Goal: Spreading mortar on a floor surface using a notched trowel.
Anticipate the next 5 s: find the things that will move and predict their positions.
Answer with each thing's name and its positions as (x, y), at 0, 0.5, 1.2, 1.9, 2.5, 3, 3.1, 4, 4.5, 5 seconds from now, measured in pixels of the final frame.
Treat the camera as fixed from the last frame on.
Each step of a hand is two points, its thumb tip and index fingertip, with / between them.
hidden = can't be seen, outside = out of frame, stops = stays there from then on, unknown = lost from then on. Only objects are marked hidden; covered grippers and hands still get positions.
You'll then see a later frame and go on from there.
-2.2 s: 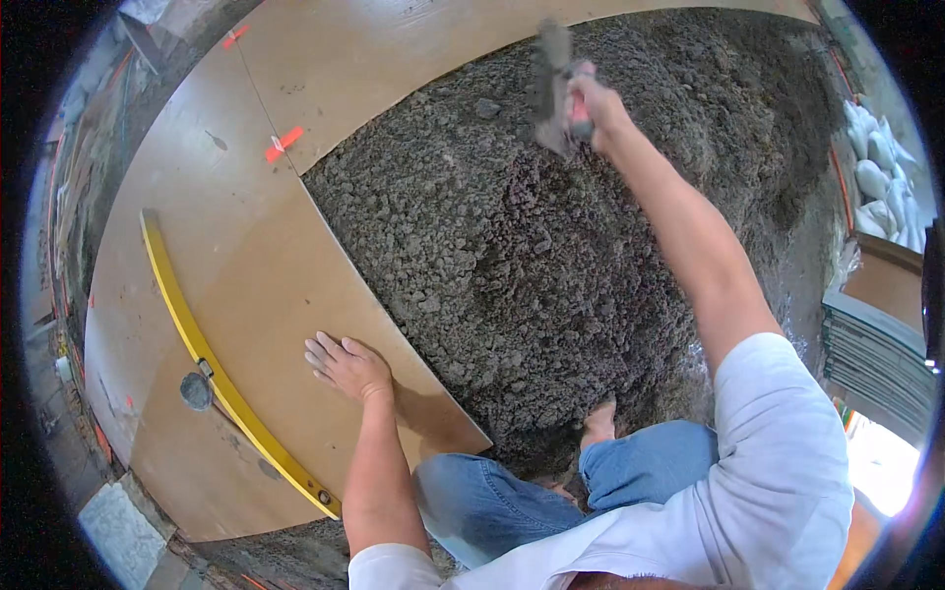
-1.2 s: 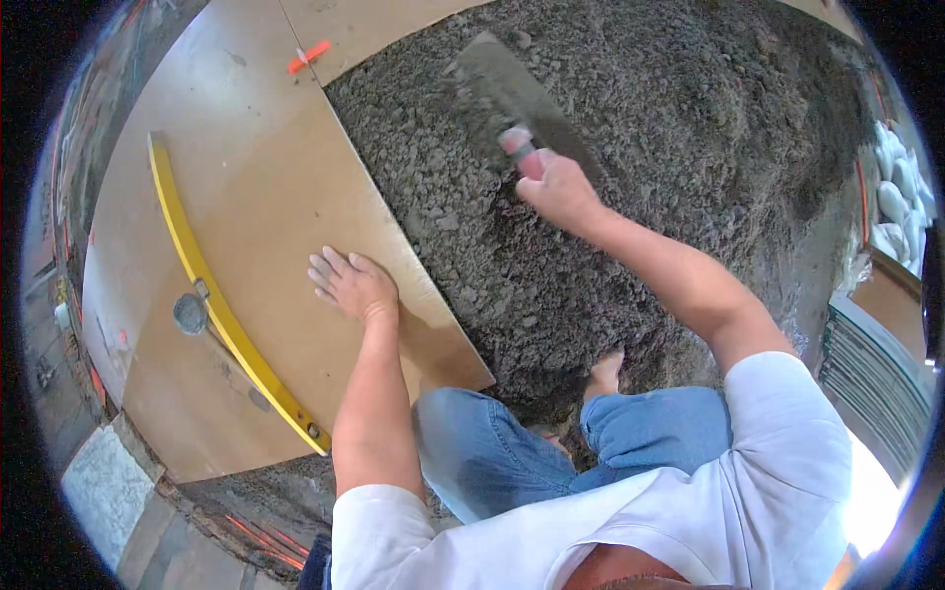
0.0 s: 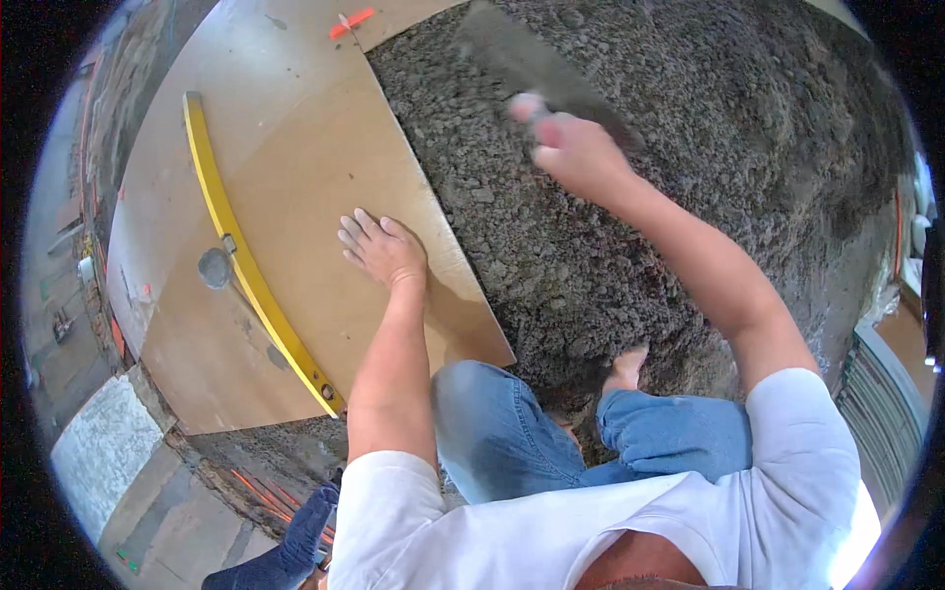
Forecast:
notched trowel with red handle: (537, 81) (473, 56) (452, 75) (622, 25) (671, 53) (668, 79) (598, 73) (582, 249) (504, 105) (488, 71)
right hand: (541, 156)/(551, 147) (485, 105)/(495, 103) (441, 99)/(450, 124) (615, 17)/(617, 37) (643, 110)/(654, 108) (629, 134)/(640, 127) (597, 137)/(607, 135) (591, 322)/(599, 312) (527, 157)/(540, 153) (487, 120)/(501, 126)

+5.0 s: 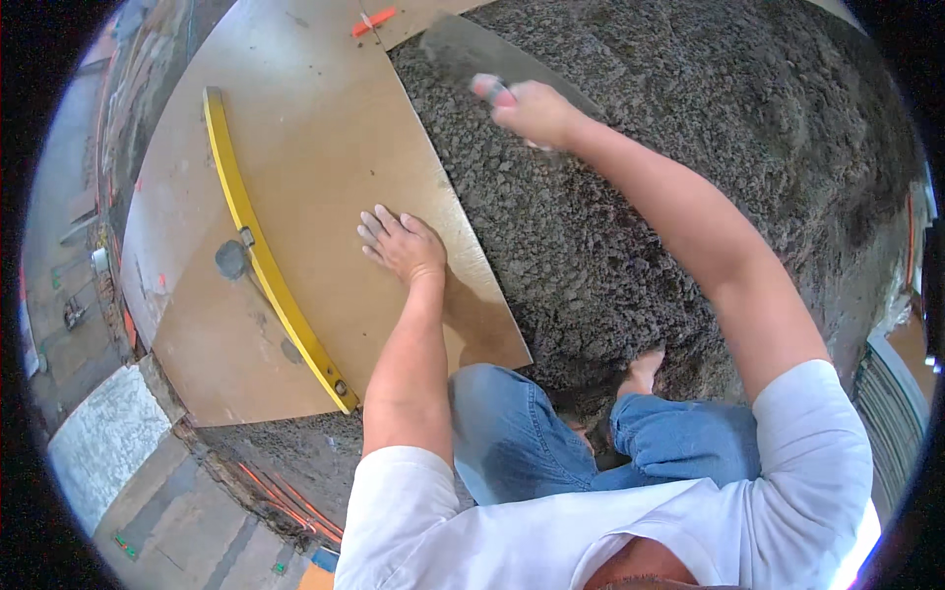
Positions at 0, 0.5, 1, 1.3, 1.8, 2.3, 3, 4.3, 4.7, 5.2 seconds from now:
notched trowel with red handle: (502, 74) (583, 57) (651, 82) (575, 180) (634, 271) (616, 254) (598, 259) (801, 247) (738, 266) (765, 197)
right hand: (502, 122)/(516, 128) (579, 109)/(589, 112) (629, 118)/(640, 110) (621, 231)/(620, 219) (669, 307)/(668, 292) (660, 329)/(668, 320) (638, 322)/(645, 313) (769, 287)/(773, 287) (710, 330)/(718, 326) (746, 246)/(745, 244)

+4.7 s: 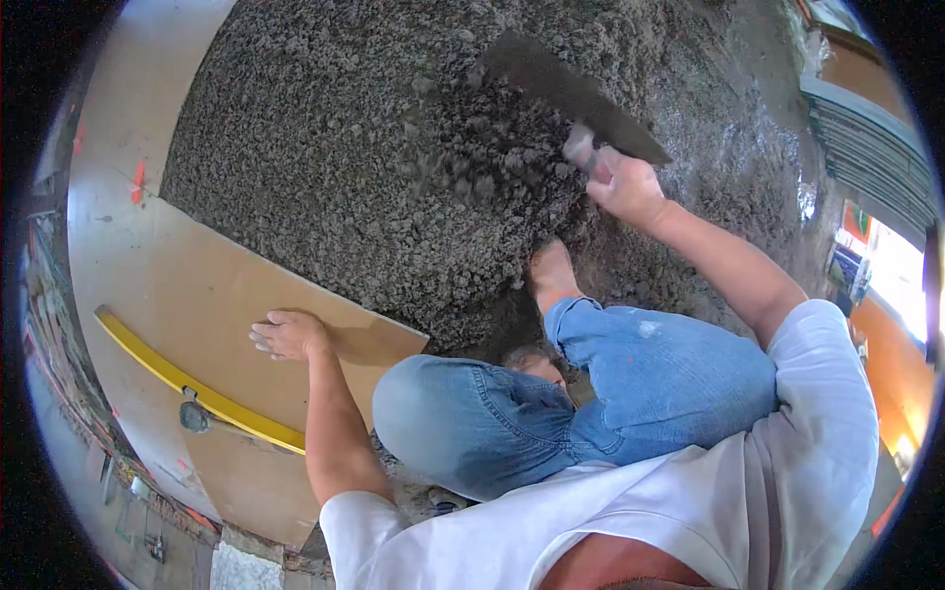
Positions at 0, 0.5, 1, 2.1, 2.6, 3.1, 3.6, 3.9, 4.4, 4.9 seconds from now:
notched trowel with red handle: (576, 106) (548, 20) outside outside outside (322, 14) outside (295, 42) (257, 79) (284, 44)
right hand: (591, 191)/(599, 180) (563, 81)/(565, 80) outside outside outside (350, 67)/(362, 52) outside (321, 94)/(327, 79) (288, 109)/(308, 102) (305, 92)/(304, 83)

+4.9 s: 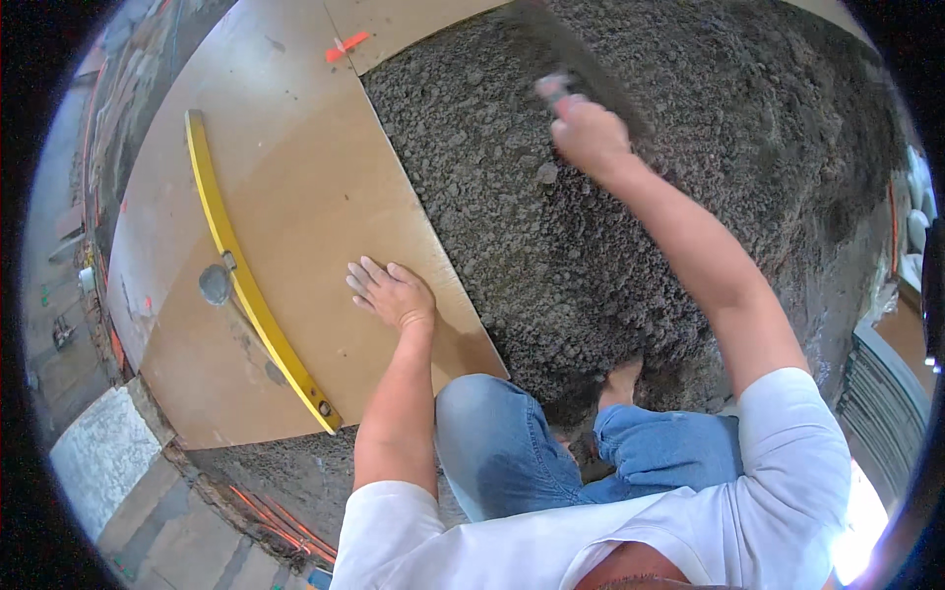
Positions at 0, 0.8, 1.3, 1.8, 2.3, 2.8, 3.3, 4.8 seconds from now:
notched trowel with red handle: (573, 71) (513, 73) (656, 28) (566, 141) (532, 145) (601, 219) (678, 240) (573, 356)
right hand: (563, 122)/(560, 112) (501, 114)/(509, 126) (640, 38)/(645, 40) (614, 185)/(608, 173) (587, 181)/(589, 174) (617, 290)/(619, 282) (692, 290)/(698, 283) (609, 402)/(607, 389)

